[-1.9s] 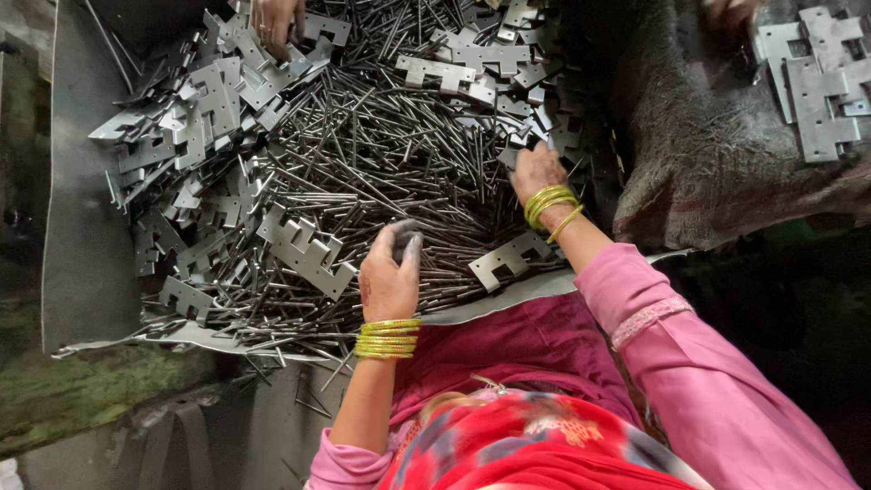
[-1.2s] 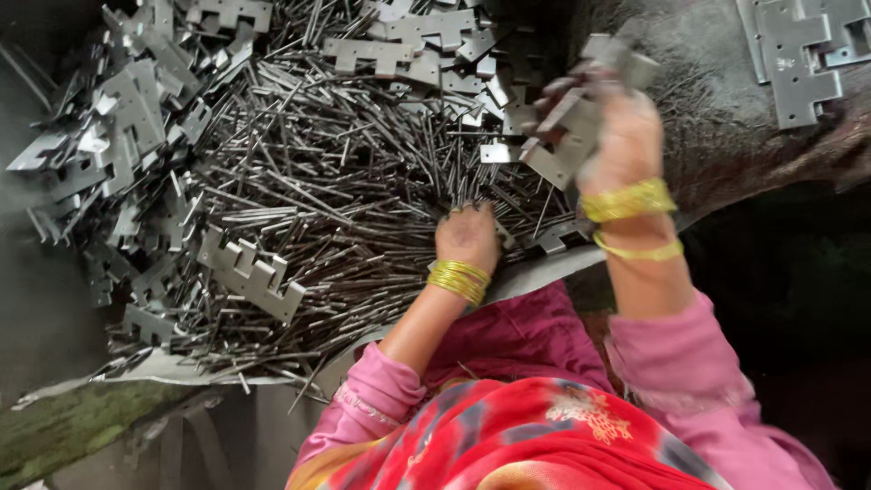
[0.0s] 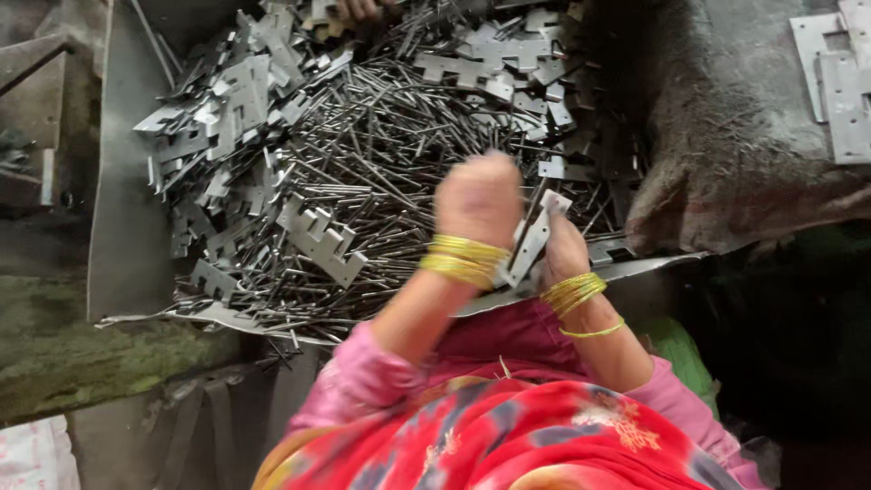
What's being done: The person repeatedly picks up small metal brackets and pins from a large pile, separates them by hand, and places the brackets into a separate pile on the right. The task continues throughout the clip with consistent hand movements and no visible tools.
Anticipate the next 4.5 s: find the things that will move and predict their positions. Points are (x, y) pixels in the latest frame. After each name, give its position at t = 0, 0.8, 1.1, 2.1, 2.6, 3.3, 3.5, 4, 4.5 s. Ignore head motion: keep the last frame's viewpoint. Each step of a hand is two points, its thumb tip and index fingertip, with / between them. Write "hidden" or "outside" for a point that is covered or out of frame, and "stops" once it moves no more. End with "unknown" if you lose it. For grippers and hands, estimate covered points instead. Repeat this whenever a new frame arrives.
notched metal hinge bracket: (533, 238) (460, 249) (458, 246) (419, 244) (426, 252) stops
notched metal hinge bracket: (534, 170) (493, 201) (493, 201) (493, 201) (493, 201) (453, 215) (412, 220) (500, 210) (421, 225)
notched metal hinge bracket: hidden hidden hidden (544, 163) (527, 133) (550, 198) (519, 203) (499, 217) (415, 223)
left hand: (498, 178)/(497, 184) (442, 260)/(441, 247) (390, 229)/(379, 210) (402, 220)/(409, 208) (422, 228)/(430, 224) (437, 206)/(435, 194) (399, 233)/(400, 216) (496, 186)/(488, 164) (401, 228)/(407, 212)
right hand: (555, 199)/(526, 201) (496, 220)/(506, 185) (488, 252)/(478, 235) (436, 264)/(414, 202) (534, 144)/(544, 134) (536, 181)/(531, 174) (517, 180)/(509, 178) (529, 177)/(499, 176) (444, 223)/(436, 185)

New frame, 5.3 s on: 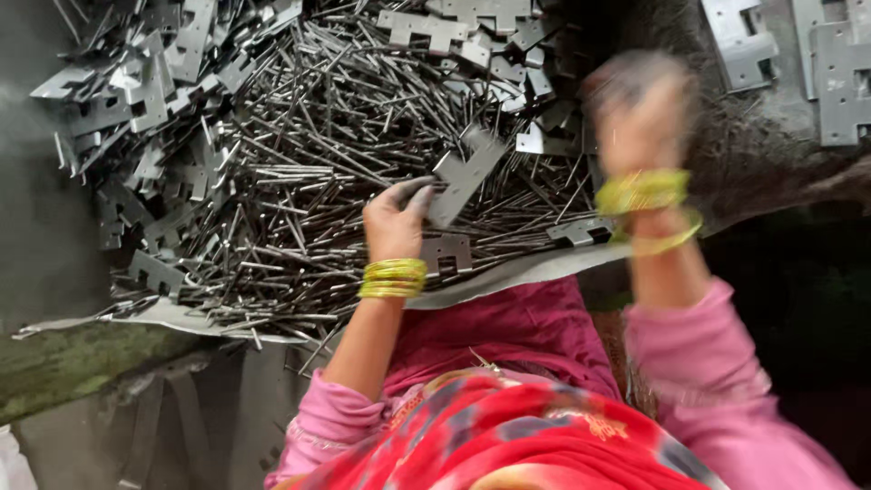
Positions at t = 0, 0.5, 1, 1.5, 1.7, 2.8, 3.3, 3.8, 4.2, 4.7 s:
notched metal hinge bracket: (444, 253) (444, 253) (444, 253) (444, 253) (444, 253) (444, 253) (444, 253) (398, 245) (457, 195) (536, 179)
notched metal hinge bracket: (465, 177) (568, 160) (556, 183) (699, 180) (700, 208) (536, 185) (563, 156) (737, 31) (790, 50) (790, 50)
notched metal hinge bracket: (582, 230) (582, 230) (582, 230) (599, 217) (576, 203) (532, 189) (561, 158) (737, 32) (782, 53) (782, 53)
left hand: (432, 185)/(433, 174) (523, 201)/(525, 195) (545, 237)/(547, 223) (559, 244)/(590, 231) (528, 206)/(545, 195) (521, 202)/(523, 197) (474, 232)/(482, 174) (460, 248)/(466, 231) (451, 206)/(456, 193) (509, 210)/(499, 202)
right hand: (625, 102)/(623, 92) (560, 138)/(536, 123) (572, 176)/(574, 177) (683, 148)/(675, 143) (677, 179)/(668, 167) (537, 166)/(536, 146) (575, 164)/(577, 151) (771, 11)/outside (587, 172)/(570, 165) (548, 152)/(534, 130)

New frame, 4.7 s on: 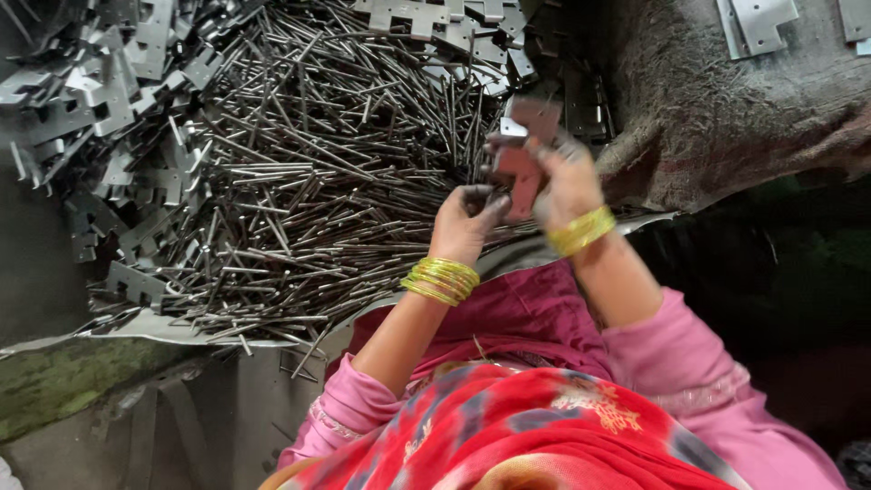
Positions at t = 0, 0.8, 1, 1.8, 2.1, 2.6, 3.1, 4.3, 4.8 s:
notched metal hinge bracket: (524, 161) (646, 136) (725, 111) (503, 224) (498, 191) (431, 206) (408, 260) (474, 203) (537, 135)
notched metal hinge bracket: hidden (537, 126) (528, 136) (504, 125) (495, 170) (438, 184) (392, 222) (449, 145) (455, 154)
left hand: (498, 199)/(488, 190) (520, 129)/(517, 124) (520, 137)/(514, 135) (517, 168)/(511, 153) (471, 197)/(439, 171) (439, 238)/(436, 230) (358, 232)/(358, 209) (475, 251)/(484, 230) (414, 199)/(420, 202)
right hand: (535, 137)/(521, 114) (616, 168)/(624, 138) (722, 97)/(721, 88) (527, 152)/(487, 168) (507, 158)/(484, 154) (455, 174)/(447, 185) (461, 251)/(451, 233) (512, 174)/(495, 198) (530, 162)/(517, 129)

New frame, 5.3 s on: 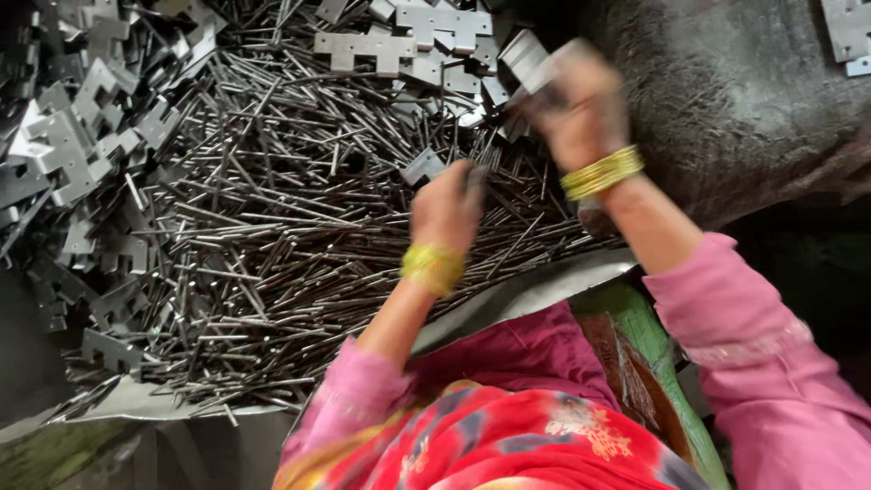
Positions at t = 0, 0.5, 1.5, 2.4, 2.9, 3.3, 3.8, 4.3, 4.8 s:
notched metal hinge bracket: (531, 68) (713, 192) (455, 265) (407, 290) (693, 35) (680, 59) stops
notched metal hinge bracket: hidden hidden (405, 256) (382, 273) stops
notched metal hinge bracket: hidden hidden hidden hidden (452, 248) (506, 191) (445, 249) (458, 237) (470, 227)
notched metal hinge bracket: hidden hidden hidden hidden hidden hidden (491, 145) (551, 90) (529, 224)
left hand: (481, 173)/(474, 179) (561, 159)/(531, 141) (343, 239)/(334, 236) (419, 287)/(423, 268) (425, 153)/(422, 149) (468, 244)/(483, 234) (386, 213)/(385, 203) (465, 226)/(464, 209) (445, 244)/(443, 234)
right hand: (528, 94)/(534, 87) (730, 184)/(701, 173) (454, 239)/(443, 224) (451, 270)/(444, 221) (692, 35)/outside (519, 164)/(491, 170) (474, 149)/(472, 152) (547, 80)/(540, 76) (526, 197)/(521, 188)

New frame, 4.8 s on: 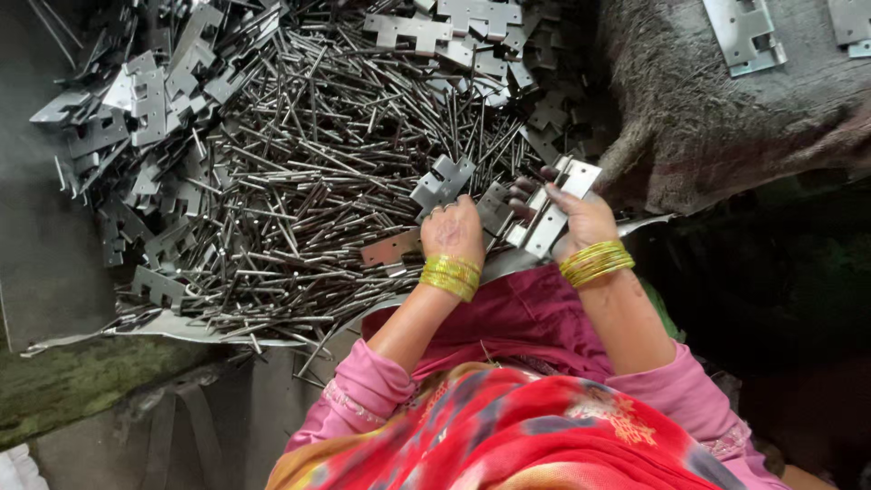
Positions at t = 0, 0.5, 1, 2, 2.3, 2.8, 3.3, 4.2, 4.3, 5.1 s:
notched metal hinge bracket: (555, 207) (550, 209) (494, 211) hidden hidden hidden hidden hidden hidden hidden
notched metal hinge bracket: hidden hidden hidden (373, 155) (277, 230) stops
notched metal hinge bracket: hidden hidden hidden hidden hidden hidden hidden (253, 302) (316, 292) (361, 272)
left hand: (466, 223)/(464, 213) (467, 199)/(466, 193) (466, 231)/(464, 224) (361, 193)/(356, 181) (308, 231)/(317, 222) (168, 185)/(148, 184) (151, 149)/(146, 162) (296, 259)/(301, 262) (341, 264)/(343, 263) (407, 264)/(396, 240)
right hand: (554, 179)/(550, 170) (549, 183)/(533, 178) (487, 207)/(481, 192) unknown

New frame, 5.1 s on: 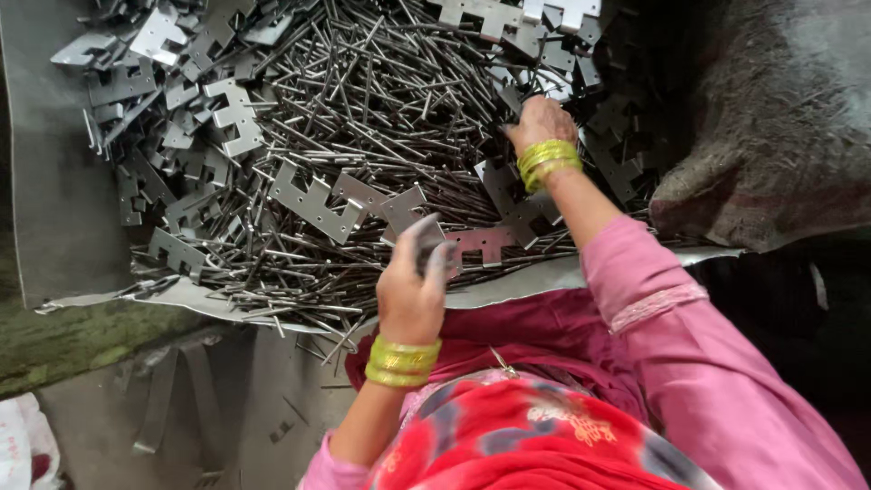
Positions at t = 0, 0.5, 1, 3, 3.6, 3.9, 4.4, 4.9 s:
notched metal hinge bracket: (425, 238) (443, 256) (443, 256) hidden hidden hidden hidden hidden
notched metal hinge bracket: (517, 103) (625, 155) (562, 195) (538, 173) hidden hidden hidden hidden
notched metal hinge bracket: hidden hidden hidden hidden (541, 122) (622, 104) (585, 194) (549, 185)
notched metal hinge bracket: hidden hidden hidden hidden (549, 188) (556, 185) (512, 160) (541, 195)
left hand: (444, 246)/(436, 220) (514, 156)/(509, 159) (463, 195)/(464, 179) (522, 155)/(515, 159) (518, 205)/(521, 192) (528, 227)/(528, 212) (497, 168)/(491, 156) (528, 212)/(517, 196)
right hand: (507, 130)/(528, 124) (636, 124)/(630, 124) (556, 173)/(549, 160) (539, 170)/(529, 164) (560, 117)/(556, 120) (608, 82)/(599, 88) (577, 176)/(571, 163) (542, 173)/(538, 158)

